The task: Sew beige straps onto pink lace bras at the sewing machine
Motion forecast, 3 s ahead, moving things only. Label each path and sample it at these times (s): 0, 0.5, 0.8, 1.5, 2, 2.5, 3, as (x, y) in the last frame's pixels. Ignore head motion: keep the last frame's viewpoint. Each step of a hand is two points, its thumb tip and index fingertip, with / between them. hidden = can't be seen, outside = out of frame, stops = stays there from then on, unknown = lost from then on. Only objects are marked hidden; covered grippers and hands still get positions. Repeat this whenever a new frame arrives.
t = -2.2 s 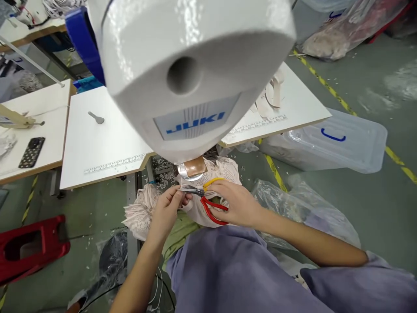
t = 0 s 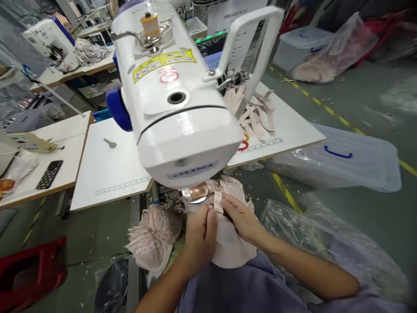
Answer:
pink lace bra: (228, 235) (223, 203) (220, 199) (219, 199) (207, 205) (213, 203) (216, 203)
left hand: (213, 209)/(212, 226) (200, 200)/(200, 190) (196, 195)/(196, 188) (193, 196)/(192, 189) (183, 199)/(185, 193) (191, 199)/(194, 194) (189, 197)/(191, 191)
right hand: (221, 200)/(210, 206) (202, 169)/(202, 168) (199, 166)/(197, 163) (196, 165)/(194, 163) (194, 171)/(195, 171) (197, 170)/(203, 172) (204, 170)/(203, 171)

